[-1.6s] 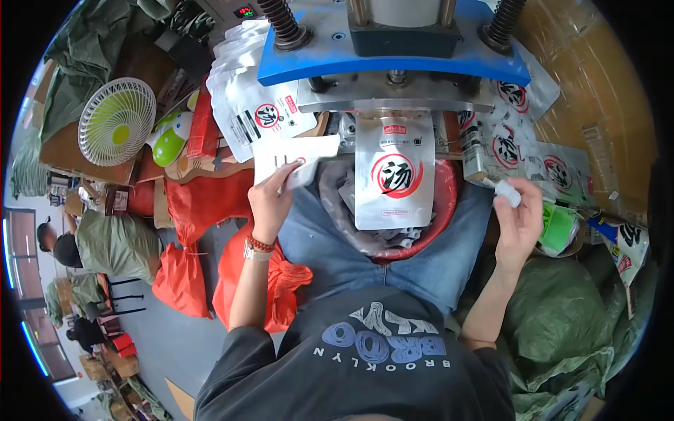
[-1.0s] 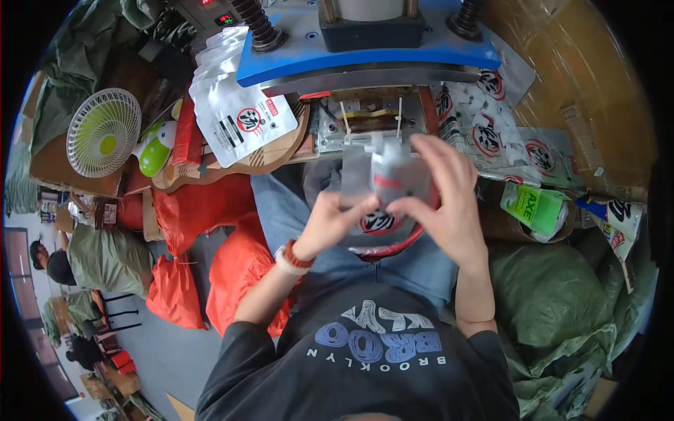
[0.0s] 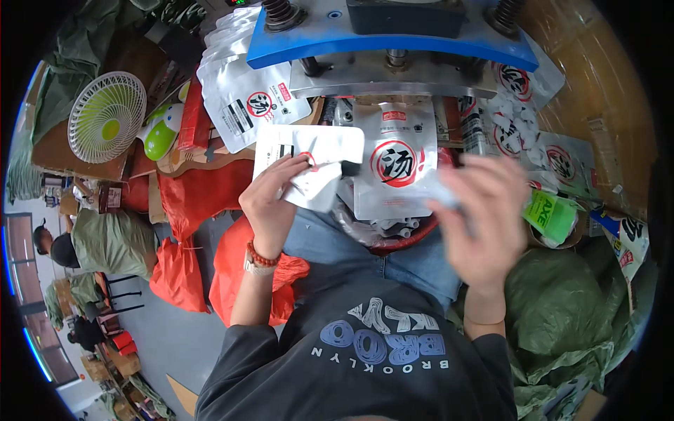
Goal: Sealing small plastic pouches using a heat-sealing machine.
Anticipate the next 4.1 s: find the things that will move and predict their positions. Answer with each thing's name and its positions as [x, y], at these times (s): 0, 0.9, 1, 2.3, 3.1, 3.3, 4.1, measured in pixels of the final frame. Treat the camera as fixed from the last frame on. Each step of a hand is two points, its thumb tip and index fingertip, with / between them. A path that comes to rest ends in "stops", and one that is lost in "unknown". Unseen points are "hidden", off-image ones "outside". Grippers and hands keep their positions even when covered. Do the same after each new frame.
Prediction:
silver printed pouch: [307, 165] [396, 162] [395, 162] hidden hidden hidden hidden
silver printed pouch: [259, 104] [259, 104] [259, 104] [395, 159] [398, 154] [398, 154] hidden
silver printed pouch: hidden hidden hidden [262, 102] [363, 226] [389, 190] [388, 160]
silver printed pouch: hidden hidden hidden hidden [262, 106] [262, 106] [295, 134]
white plastic spout: hidden hidden hidden hidden [395, 292] [412, 163] hidden
left hand: [293, 179]/[302, 161] [387, 149]/[389, 142] [344, 125]/[295, 92] [386, 139]/[389, 138] [343, 237]/[356, 215] [378, 203]/[382, 202] [304, 162]/[299, 130]
right hand: [445, 197]/[447, 168] [502, 141]/[503, 126] [506, 141]/[508, 128] [496, 158]/[498, 151] [391, 299]/[397, 274] [407, 208]/[435, 149] [488, 127]/[487, 108]

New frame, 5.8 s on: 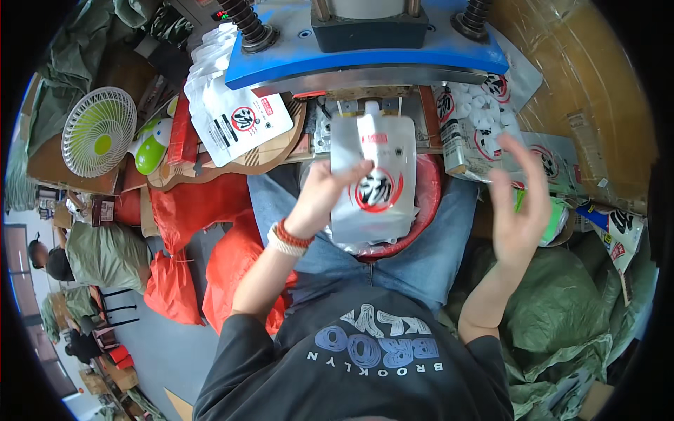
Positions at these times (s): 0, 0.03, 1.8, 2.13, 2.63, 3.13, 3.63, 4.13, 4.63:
silver printed pouch: hidden hidden [246, 118] [283, 164] [365, 228] [366, 206] [375, 169] stops
silver printed pouch: hidden hidden hidden [244, 118] [244, 118] [244, 118] [244, 118] [274, 155] [373, 234]
white plastic spout: hidden hidden hidden [516, 166] [408, 267] [401, 195] [393, 164] [385, 137] [377, 113]
white plastic spout: hidden hidden hidden hidden hidden hidden hidden [513, 179] [401, 232]
left hand: [369, 165]/[375, 165] [368, 158]/[375, 157] [310, 138]/[301, 125] [272, 184]/[278, 166] [342, 230]/[355, 212] [366, 225]/[371, 206] [369, 148]/[374, 145] [273, 178]/[275, 159] [363, 242]/[370, 225]
right hand: [468, 183]/[491, 138] [478, 164]/[494, 124] [477, 160]/[476, 150] [499, 165]/[512, 145] [391, 303]/[444, 281] [391, 219]/[414, 199] [470, 152]/[473, 145] [497, 182]/[513, 165] [390, 268]/[404, 211]

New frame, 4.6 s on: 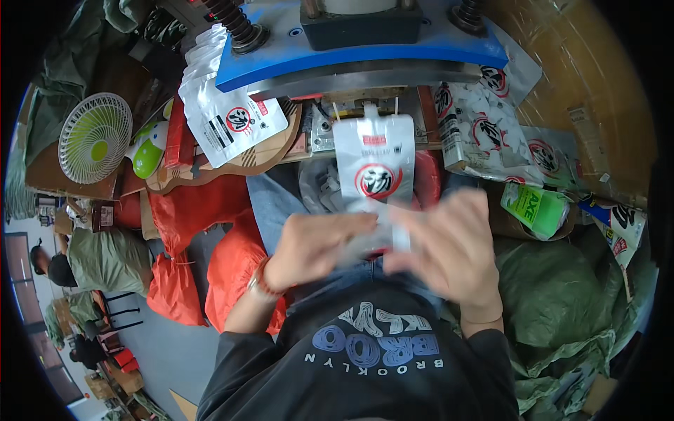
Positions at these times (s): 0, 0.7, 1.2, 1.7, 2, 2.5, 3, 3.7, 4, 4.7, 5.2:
silver printed pouch: [371, 234] [374, 168] [374, 168] hidden hidden hidden hidden hidden hidden hidden hidden
silver printed pouch: [238, 119] [238, 119] [313, 194] [368, 176] [366, 165] [368, 168] [368, 168] hidden hidden hidden hidden
silver printed pouch: hidden hidden [238, 119] [238, 119] [238, 119] [281, 170] [333, 208] [363, 196] [362, 216] [372, 164] [370, 165]
silver printed pouch: hidden hidden hidden hidden hidden [238, 120] [238, 120] [238, 120] [238, 120] [238, 120] [262, 155]
white plastic spout: hidden [476, 163] [363, 216] [361, 103] [362, 102] [363, 102] [364, 102] hidden hidden hidden hidden
white plastic spout: hidden hidden hidden hidden hidden [477, 225] [423, 240] [424, 215] hidden hidden hidden
left hand: [361, 241]/[367, 224] [277, 143]/[245, 108] [300, 209]/[311, 188] [362, 158]/[371, 162] [341, 138]/[328, 129] [267, 197]/[274, 176] [325, 232]/[337, 210] [344, 220]/[362, 199] [344, 232]/[358, 211] [364, 150]/[369, 145] [268, 177]/[263, 160]
right hand: [388, 268]/[400, 210] [478, 170]/[477, 156] [387, 226]/[390, 200] [453, 205]/[496, 130] [472, 162]/[476, 151] [436, 235]/[474, 186] [417, 254]/[424, 217] [425, 238]/[428, 197] [417, 261]/[419, 224] [462, 141]/[464, 126] [490, 185]/[504, 158]

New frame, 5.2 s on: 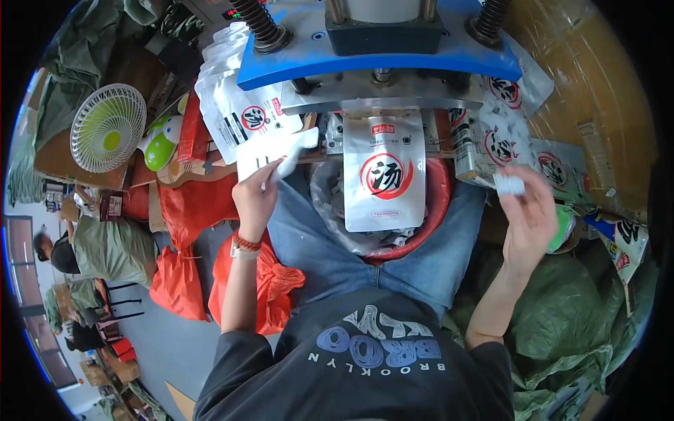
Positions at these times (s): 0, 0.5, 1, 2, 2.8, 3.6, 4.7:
silver printed pouch: [276, 156] [362, 253] [383, 172] [383, 176] hidden hidden hidden
silver printed pouch: [253, 117] [253, 117] [253, 117] [368, 249] [383, 182] [383, 182] hidden
silver printed pouch: hidden hidden hidden [251, 124] [269, 140] [376, 224] [382, 176]
silver printed pouch: hidden hidden hidden hidden hidden [252, 121] [301, 177]
white plastic spout: [510, 185] [398, 285] [395, 216] [383, 116] hidden hidden hidden
white plastic spout: hidden hidden hidden [391, 228] hidden [387, 169] hidden
white plastic spout: hidden hidden hidden hidden [498, 174] [413, 218] hidden
left hand: [280, 177]/[276, 160] [358, 259]/[369, 244] [374, 147]/[382, 146] [356, 249]/[366, 232] [294, 172]/[270, 131] [366, 225]/[371, 209] [284, 191]/[297, 170]
right hand: [499, 197]/[515, 171] [408, 293]/[406, 282] [494, 142]/[496, 121] [409, 263]/[395, 227] [492, 176]/[494, 153] [399, 246]/[406, 203] [420, 213]/[424, 190]

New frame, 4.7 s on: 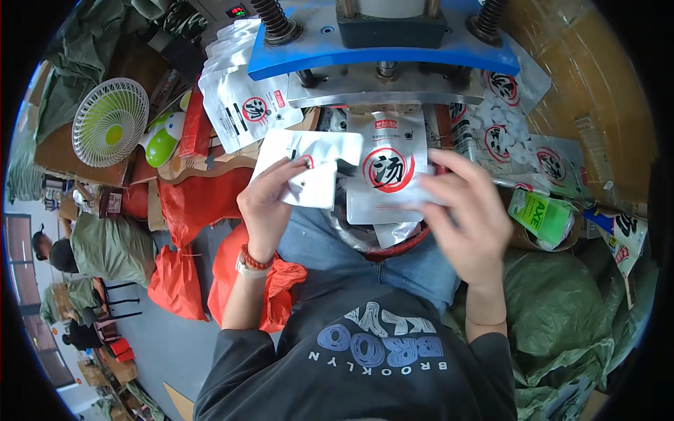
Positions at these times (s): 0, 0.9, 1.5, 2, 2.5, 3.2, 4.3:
silver printed pouch: [307, 166] [387, 163] [388, 166] hidden hidden hidden hidden
silver printed pouch: [254, 108] [254, 108] [307, 156] [350, 194] [382, 199] [383, 167] hidden
silver printed pouch: hidden hidden [253, 108] [253, 108] [253, 108] [253, 108] [383, 158]
left hand: [288, 185]/[300, 164] [371, 149]/[366, 141] [280, 185]/[287, 167] [318, 220]/[341, 199] [370, 204]/[383, 195] [298, 135]/[267, 105] [374, 141]/[377, 141]
right hand: [423, 204]/[428, 180] [471, 146]/[473, 133] [419, 203]/[429, 175] [420, 242]/[420, 233] [412, 211]/[422, 168] [483, 175]/[488, 161] [494, 129]/[507, 110]

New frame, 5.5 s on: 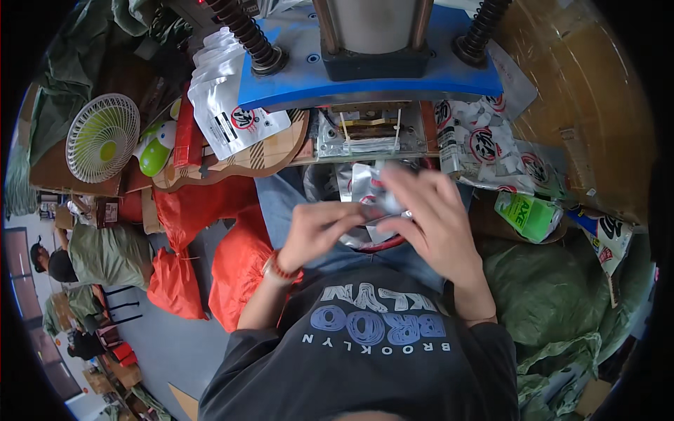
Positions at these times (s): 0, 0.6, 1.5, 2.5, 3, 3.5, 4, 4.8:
silver printed pouch: [374, 213] [371, 168] [371, 168] hidden hidden hidden hidden hidden
silver printed pouch: [242, 118] [242, 118] [271, 154] [373, 199] [372, 193] [370, 174] [370, 174] hidden
silver printed pouch: hidden hidden [241, 115] [241, 115] [241, 115] [241, 115] [313, 186] [372, 170]
white plastic spout: hidden hidden hidden [394, 178] [372, 132] hidden hidden hidden
white plastic spout: hidden hidden hidden hidden hidden [470, 171] [358, 202] hidden
left hand: [355, 221]/[357, 213] [312, 137]/[288, 120] [275, 175]/[279, 153] [363, 208]/[365, 201] [358, 178]/[364, 183] [289, 137]/[265, 115] [294, 211]/[308, 192] [344, 146]/[341, 138]
right hand: [390, 234]/[391, 191] [466, 167]/[467, 158] [380, 207]/[379, 200] [393, 193]/[391, 170] [442, 163]/[452, 134] [463, 178]/[464, 162] [383, 215]/[380, 203] [462, 166]/[463, 160]

